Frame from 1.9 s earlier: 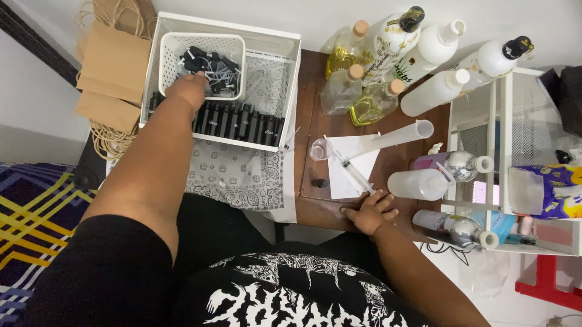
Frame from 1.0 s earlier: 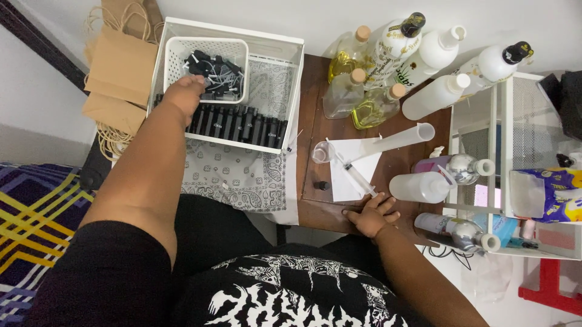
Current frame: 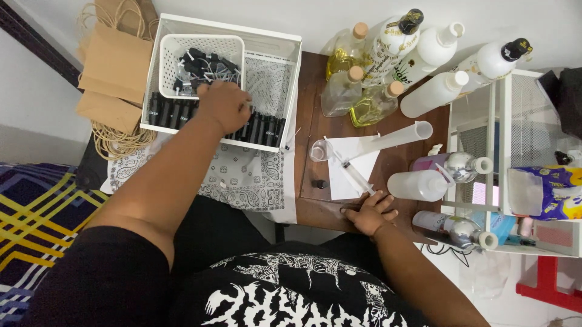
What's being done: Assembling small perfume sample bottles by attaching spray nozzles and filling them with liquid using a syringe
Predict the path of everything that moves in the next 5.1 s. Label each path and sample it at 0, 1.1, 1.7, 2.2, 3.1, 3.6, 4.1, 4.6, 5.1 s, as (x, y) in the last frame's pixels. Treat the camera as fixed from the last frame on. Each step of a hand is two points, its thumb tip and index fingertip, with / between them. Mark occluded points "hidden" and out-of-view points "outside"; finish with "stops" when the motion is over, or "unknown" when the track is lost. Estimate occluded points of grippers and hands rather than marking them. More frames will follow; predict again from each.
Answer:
black spray nozzle with clear cap: hidden hidden hidden hidden hidden (216, 61) (313, 165) (318, 169) (323, 182)
left hand: (247, 107)/(244, 102) (217, 92)/(209, 89) (211, 87)/(209, 87) (217, 91)/(207, 95) (217, 90)/(228, 75) (215, 59)/(218, 59) (316, 175)/(322, 162) (322, 168)/(328, 165) (323, 182)/(329, 177)

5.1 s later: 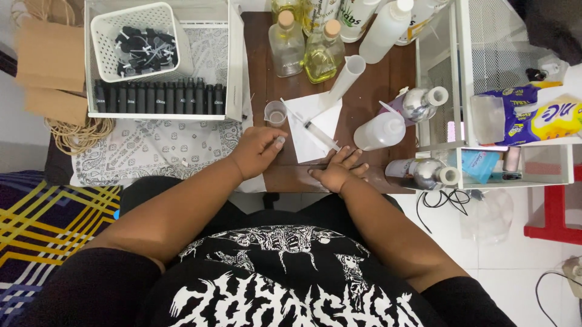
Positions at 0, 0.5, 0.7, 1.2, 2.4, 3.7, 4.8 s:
small black sample bottle: (278, 148) (277, 150) (275, 150) hidden hidden (265, 167) (275, 191)
black spray nozzle with clear cap: (279, 141) (278, 145) (277, 146) hidden hidden hidden (260, 182)
left hand: (279, 141)/(286, 135) (276, 147)/(286, 140) (277, 148)/(285, 143) (280, 150)/(271, 151) (282, 159)/(279, 162) (250, 169)/(258, 161) (268, 205)/(266, 180)
right hand: (308, 171)/(348, 147) (310, 172)/(349, 147) (308, 172)/(349, 147) (312, 170)/(349, 146) (311, 172)/(349, 146) (314, 179)/(344, 151) (266, 204)/(269, 186)

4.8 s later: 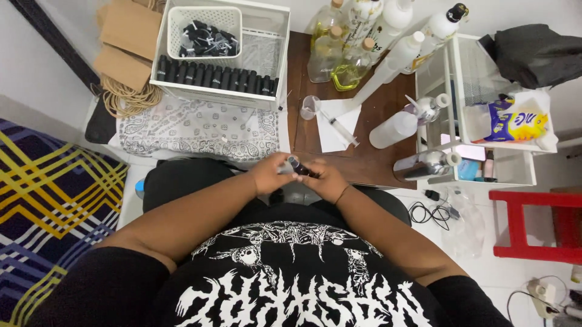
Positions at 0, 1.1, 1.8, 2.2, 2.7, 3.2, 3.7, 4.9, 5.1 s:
small black sample bottle: (305, 171) (345, 105) (320, 71) (321, 44) (310, 33) (302, 8) outside (320, 57) (320, 58)
black spray nozzle with clear cap: (293, 162) (359, 99) (332, 62) (330, 31) (316, 11) outside outside (325, 51) (324, 51)
clear glass bottle with cork: (324, 57) (324, 57) (324, 57) (317, 60) (303, 48) (305, 30) (298, 24) (304, 24) (304, 24)
left hand: (300, 180)/(297, 161) (266, 163)/(244, 137) stops
right hand: (295, 181)/(299, 167) (338, 105)/(346, 107) (317, 73)/(327, 80) (322, 45)/(328, 45) (309, 33)/(313, 39) (296, 10)/(299, 13) (293, 0)/(297, 5) (315, 56)/(324, 60) (313, 59)/(325, 64)

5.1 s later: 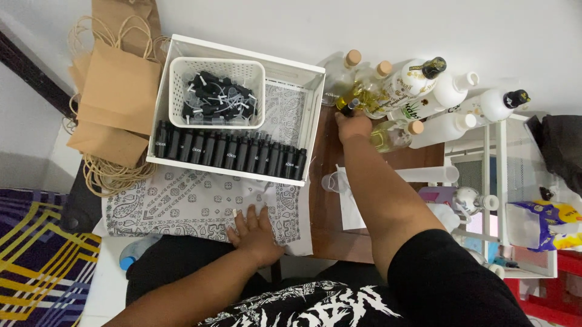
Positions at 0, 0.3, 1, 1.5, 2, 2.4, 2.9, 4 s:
silver aluminium bottle: (467, 266) (467, 266) (467, 266) (467, 266) (467, 266) (462, 267) (432, 262) (351, 224)
white bottle cap: (501, 275) (501, 275) (501, 275) (501, 275) (501, 275) (504, 275) (471, 263) (376, 228)
left hand: (284, 249)/(263, 210) (285, 246)/(263, 208) (293, 252)/(266, 208) (275, 249)/(260, 211) (240, 230)/(250, 224) (247, 215)/(269, 212) (232, 214)/(257, 211) (221, 213)/(252, 210)
right hand: (339, 111)/(351, 115) (339, 116)/(350, 116) (362, 230)/(362, 224) (379, 239)/(387, 228) (394, 257)/(393, 240) (489, 279)/(502, 268) (459, 270)/(467, 255) (365, 235)/(380, 225)

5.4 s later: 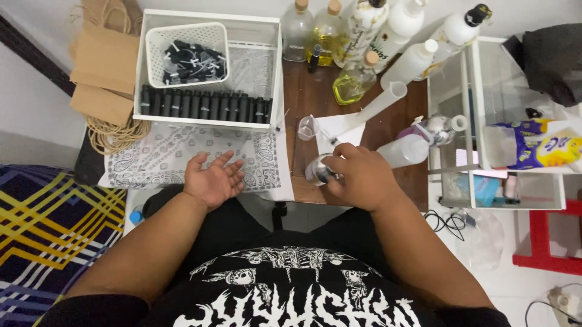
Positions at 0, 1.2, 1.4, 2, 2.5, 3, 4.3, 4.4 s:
white bottle cap: hidden hidden (348, 161) (372, 174) (374, 177) (378, 181) stops
clear plastic syringe: (334, 142) (334, 142) (334, 142) (334, 142) (341, 151) (368, 140) (342, 165) (346, 165)
left hand: (203, 156)/(230, 154) (203, 155)/(230, 154) (202, 154)/(229, 154) (200, 154)/(228, 154) (203, 154)/(228, 155) (213, 157)/(232, 157) (353, 183)/(366, 165) (348, 176)/(355, 168)
right hand: (331, 184)/(325, 163) (331, 172)/(332, 157) (342, 165)/(350, 148) (367, 176)/(373, 168) (352, 171)/(364, 163) (386, 164)/(390, 159) (353, 175)/(352, 158) (356, 175)/(355, 162)

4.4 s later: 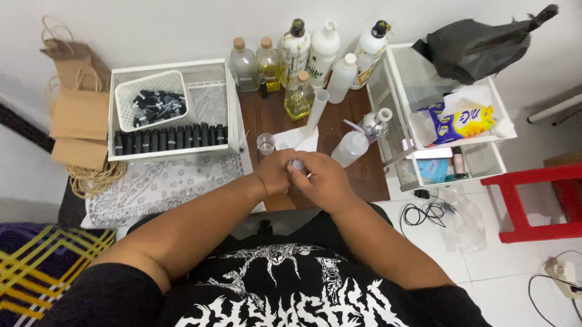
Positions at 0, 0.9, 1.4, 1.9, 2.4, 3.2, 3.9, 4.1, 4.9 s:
silver aluminium bottle: hidden (297, 182) (298, 172) (283, 177) stops
clear plastic syringe: (297, 164) (303, 164) (301, 158) (282, 133) (244, 137) (232, 143) stops
left hand: (299, 173)/(306, 165) (306, 180)/(301, 180) (305, 180)/(303, 155) (181, 191)/(198, 193) (198, 185)/(216, 187) stops
right hand: (293, 165)/(289, 154) (301, 174)/(305, 167) (304, 163)/(297, 154) (391, 122)/(349, 132) (307, 132)/(296, 137) (297, 141)/(296, 149) (294, 139)/(291, 145) (291, 136)/(289, 140) (287, 132)/(288, 135)

